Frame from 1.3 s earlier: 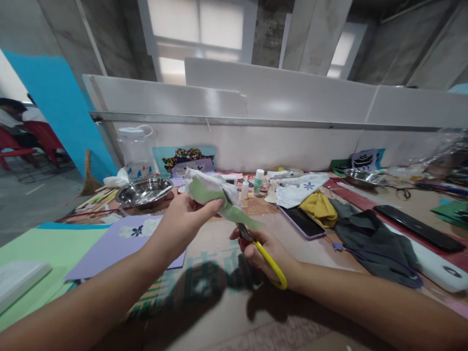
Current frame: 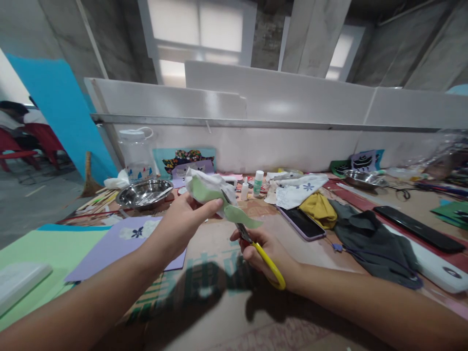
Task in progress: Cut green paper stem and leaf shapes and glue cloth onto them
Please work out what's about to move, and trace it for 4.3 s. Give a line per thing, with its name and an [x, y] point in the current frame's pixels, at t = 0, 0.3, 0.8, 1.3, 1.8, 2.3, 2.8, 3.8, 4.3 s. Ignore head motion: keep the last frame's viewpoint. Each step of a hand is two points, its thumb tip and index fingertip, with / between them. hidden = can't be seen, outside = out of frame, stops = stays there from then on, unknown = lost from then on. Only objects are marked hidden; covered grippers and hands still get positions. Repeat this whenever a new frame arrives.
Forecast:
left hand: [226, 199]/[224, 197] [222, 194]/[224, 192] [226, 199]/[224, 200] [225, 200]/[222, 202] [225, 201]/[224, 203] [223, 196]/[223, 197] [226, 199]/[223, 201] [228, 200]/[225, 204] [219, 192]/[218, 200]

